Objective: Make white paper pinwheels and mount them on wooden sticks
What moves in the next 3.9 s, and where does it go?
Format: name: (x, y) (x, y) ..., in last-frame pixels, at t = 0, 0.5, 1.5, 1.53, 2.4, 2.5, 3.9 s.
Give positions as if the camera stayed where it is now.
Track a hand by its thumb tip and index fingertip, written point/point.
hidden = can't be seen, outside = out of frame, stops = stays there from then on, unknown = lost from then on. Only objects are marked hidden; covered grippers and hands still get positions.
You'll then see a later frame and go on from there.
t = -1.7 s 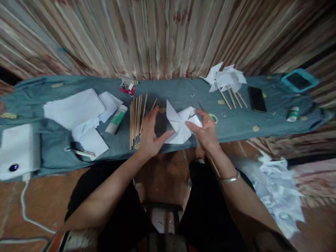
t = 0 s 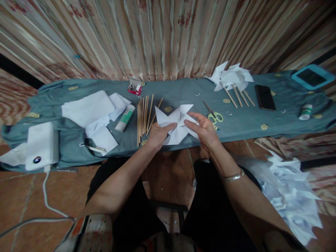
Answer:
left hand: (179, 124)/(174, 122) (181, 124)/(175, 124) (180, 125)/(174, 123) (179, 125)/(174, 124) (180, 131)/(174, 130) (179, 131)/(176, 128) (173, 125)/(172, 127)
right hand: (183, 122)/(186, 114) (182, 122)/(183, 124) (178, 123)/(183, 125) (180, 122)/(184, 124) (178, 129)/(181, 124) (180, 128)/(182, 122) (175, 120)/(180, 117)

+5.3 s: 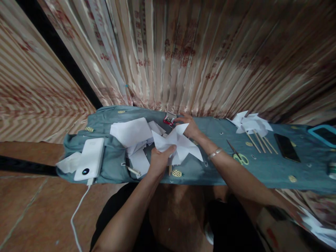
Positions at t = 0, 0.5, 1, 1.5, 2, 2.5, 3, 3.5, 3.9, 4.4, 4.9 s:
white paper pinwheel: (176, 143) (165, 139) (164, 139) (165, 138) (161, 137) (180, 141) (194, 142) (199, 145) (200, 146) (211, 154) (211, 154)
small metal thumbtack: hidden hidden hidden hidden hidden hidden hidden hidden (225, 157) (215, 158) (215, 157)
left hand: (178, 146)/(174, 145) (167, 140)/(163, 138) (167, 140)/(161, 137) (167, 139)/(161, 135) (164, 138)/(158, 135) (181, 143)/(175, 140) (195, 144)/(190, 142) (200, 147)/(194, 145) (201, 148)/(196, 147) (215, 157)/(209, 154) (216, 158)/(211, 155)
right hand: (177, 125)/(174, 123) (167, 118)/(168, 118) (167, 117)/(169, 116) (168, 117)/(168, 118) (173, 115)/(171, 117) (206, 156)/(205, 157) (214, 155)/(211, 155) (209, 160)/(207, 161) (224, 156)/(220, 156) (217, 160)/(215, 158) (216, 159)/(215, 157)

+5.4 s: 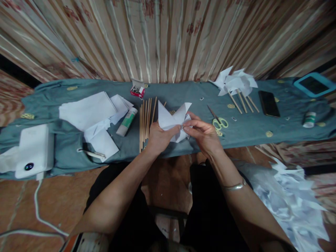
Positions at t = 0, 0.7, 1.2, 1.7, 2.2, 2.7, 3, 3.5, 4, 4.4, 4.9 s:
white paper pinwheel: (177, 123) (178, 124) (179, 124) (178, 124) (179, 125) (180, 126) (181, 126) (181, 124) (180, 121) (178, 115) (178, 115)
left hand: (181, 126)/(178, 124) (181, 127)/(177, 125) (181, 127)/(177, 126) (182, 127)/(178, 124) (182, 127)/(179, 124) (183, 128)/(178, 126) (185, 129)/(180, 126) (183, 127)/(179, 124) (179, 124)/(177, 123) (176, 118)/(173, 117) (175, 117)/(172, 116)
right hand: (184, 129)/(185, 126) (185, 129)/(186, 126) (184, 129)/(185, 127) (183, 129)/(185, 127) (182, 128)/(190, 119) (184, 128)/(195, 111) (185, 129)/(194, 111) (182, 127)/(193, 111) (182, 124)/(192, 110) (180, 118)/(188, 105) (179, 118)/(178, 117)

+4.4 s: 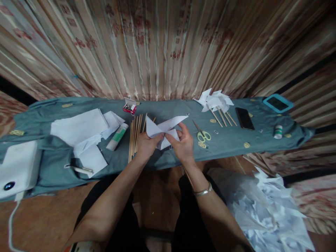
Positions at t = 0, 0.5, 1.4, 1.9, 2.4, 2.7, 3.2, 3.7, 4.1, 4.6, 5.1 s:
right hand: (165, 134)/(173, 122) (165, 134)/(165, 132) (166, 134)/(167, 134) (165, 134)/(166, 134) (164, 135)/(166, 137) (165, 134)/(166, 132) (165, 135)/(166, 132) (164, 135)/(166, 133) stops

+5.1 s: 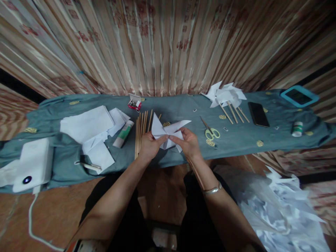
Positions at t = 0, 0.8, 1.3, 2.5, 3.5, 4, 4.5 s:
white paper pinwheel: (169, 134) (170, 136) (170, 137) (171, 142) (185, 170) (189, 167) (192, 168)
wooden stick: (160, 117) (160, 117) (160, 117) (156, 123) (178, 168) (187, 155) (187, 150)
left hand: (170, 135)/(167, 133) (172, 138)/(168, 136) (170, 140)/(167, 138) (158, 125)/(160, 119) (192, 156)/(188, 152) (192, 154)/(189, 151) (188, 151)/(186, 148)
right hand: (169, 136)/(174, 131) (171, 140)/(171, 137) (170, 141)/(172, 137) (180, 145)/(178, 145) (202, 169)/(194, 166) (204, 165)/(195, 158) (207, 169)/(202, 163)

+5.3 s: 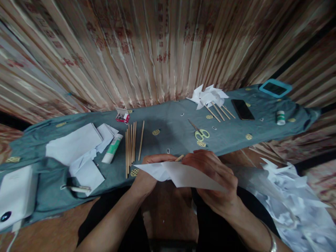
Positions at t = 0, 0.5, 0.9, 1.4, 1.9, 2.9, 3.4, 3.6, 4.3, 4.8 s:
white paper pinwheel: (175, 173) (175, 172) (175, 165) (167, 166) (163, 168) stops
wooden stick: (178, 160) (179, 159) (169, 174) (160, 190) (162, 200) (166, 200) stops
left hand: (175, 164)/(176, 161) (175, 165)/(176, 160) (174, 166)/(175, 161) (167, 176)/(165, 178) (165, 172)/(161, 172) (166, 177)/(161, 169) (166, 178)/(161, 167) (166, 177)/(161, 167) stops
right hand: (191, 171)/(182, 166) (193, 171)/(183, 165) (183, 162)/(182, 163) (168, 168)/(173, 165) (165, 167)/(168, 164) stops

